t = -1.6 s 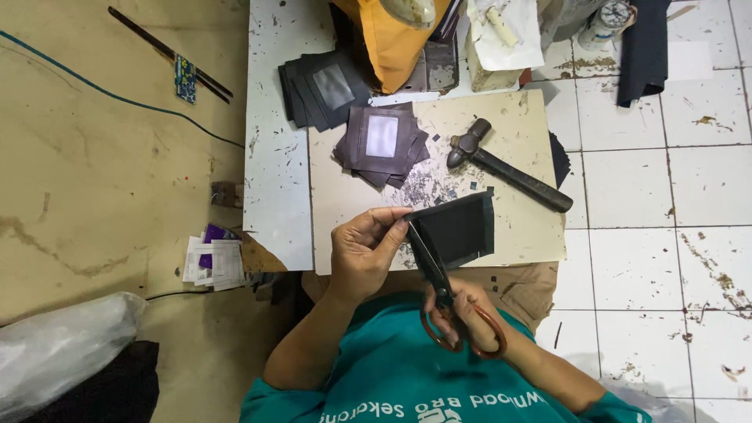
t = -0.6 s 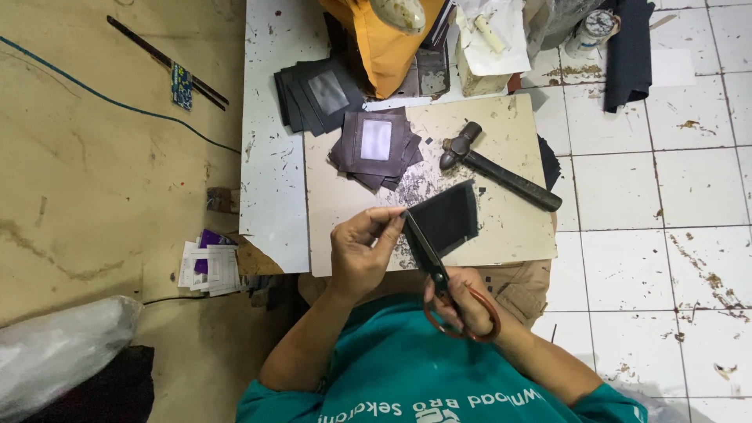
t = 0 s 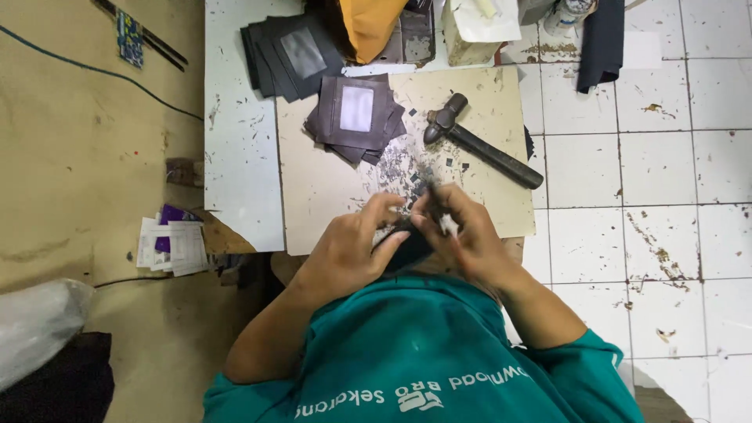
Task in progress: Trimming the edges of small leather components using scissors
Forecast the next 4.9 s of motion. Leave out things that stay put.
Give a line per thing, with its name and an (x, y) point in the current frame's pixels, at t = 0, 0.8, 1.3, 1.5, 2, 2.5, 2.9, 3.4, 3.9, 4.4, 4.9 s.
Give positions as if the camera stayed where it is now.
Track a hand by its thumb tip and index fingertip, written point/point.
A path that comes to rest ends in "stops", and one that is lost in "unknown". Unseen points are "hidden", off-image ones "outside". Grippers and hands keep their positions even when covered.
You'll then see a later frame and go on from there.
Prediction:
red-handled scissors: (444, 223) (448, 277) (448, 279) (445, 281) (481, 233) (496, 236) (497, 243) (495, 241) (511, 244) (457, 241) (453, 259)
black leather piece with window: (409, 243) (403, 267) (403, 268) (402, 268) (426, 237) (439, 244) (453, 238) (456, 239) (452, 239) (418, 223) (394, 257)
left hand: (400, 235)/(403, 200) (408, 240)/(421, 225) (407, 240)/(421, 227) (406, 241)/(419, 226) (412, 235)/(401, 202) (414, 222)/(416, 212) (418, 222)/(421, 219) (422, 225)/(423, 222) (419, 222)/(419, 224) (427, 243)/(427, 190) (405, 234)/(419, 209)
right hand: (413, 222)/(417, 204) (436, 273)/(428, 273) (436, 271)/(427, 277) (430, 274)/(422, 279) (444, 241)/(456, 226) (482, 258)/(488, 220) (502, 253)/(504, 229) (513, 234)/(504, 225) (498, 263)/(503, 250) (422, 232)/(428, 218) (429, 264)/(428, 262)

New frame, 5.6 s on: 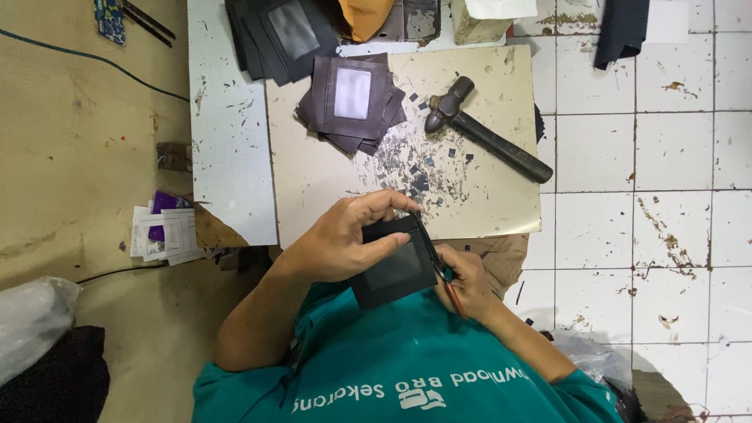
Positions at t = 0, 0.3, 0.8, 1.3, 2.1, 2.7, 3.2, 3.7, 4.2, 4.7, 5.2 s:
red-handled scissors: (442, 270) (440, 271) (440, 271) (465, 236) (524, 160) (522, 128) (509, 143) (519, 165) (531, 167) (516, 168) (519, 171)
black leather piece with window: (391, 263) (392, 262) (391, 261) (387, 246) (270, 21) stops
ball-peen hammer: (482, 134) (482, 134) (482, 134) (482, 134) (482, 134) (500, 111) (493, 120) stops
left hand: (402, 237)/(419, 212) (402, 235)/(420, 211) (401, 234)/(419, 210) (392, 217)/(404, 201) (416, 187)/(421, 150) (436, 206)/(451, 186) (442, 208)/(438, 207) (441, 196)/(442, 200) (472, 249)/(481, 224) (440, 260)/(446, 239) (420, 236)/(415, 234)
right hand: (426, 263)/(418, 266) (428, 262)/(417, 263) (424, 260)/(413, 264) (440, 236)/(436, 245) (503, 159)/(524, 143) (506, 135)/(524, 115) (499, 149)/(514, 131) (502, 163)/(516, 155) (509, 165)/(527, 162) (495, 168)/(511, 166) (498, 173)/(514, 170)

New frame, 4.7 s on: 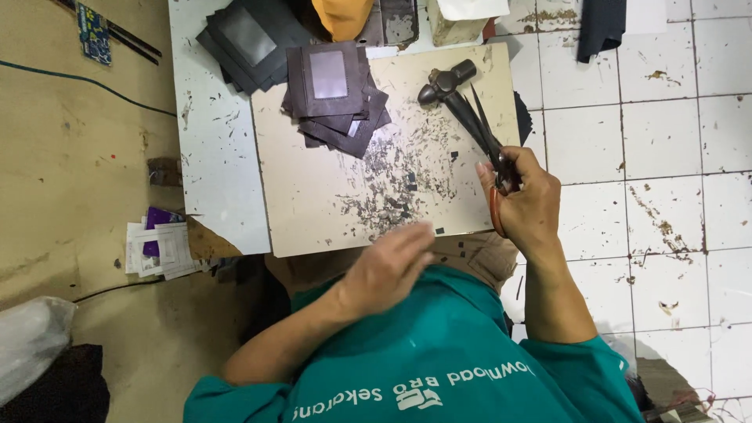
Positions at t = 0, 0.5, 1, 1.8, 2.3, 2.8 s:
red-handled scissors: (499, 165) (502, 168) (501, 170) (509, 174) (527, 181) (441, 187)
left hand: (431, 259)/(436, 238) (411, 237)/(406, 235) (409, 255)/(412, 247) (422, 274)/(427, 256) (454, 215)/(462, 193) (424, 257)/(421, 258)
right hand: (479, 166)/(494, 163) (482, 170)/(498, 167) (482, 168)/(497, 167) (486, 171)/(503, 167) (505, 172)/(522, 168) (442, 212)/(441, 175)

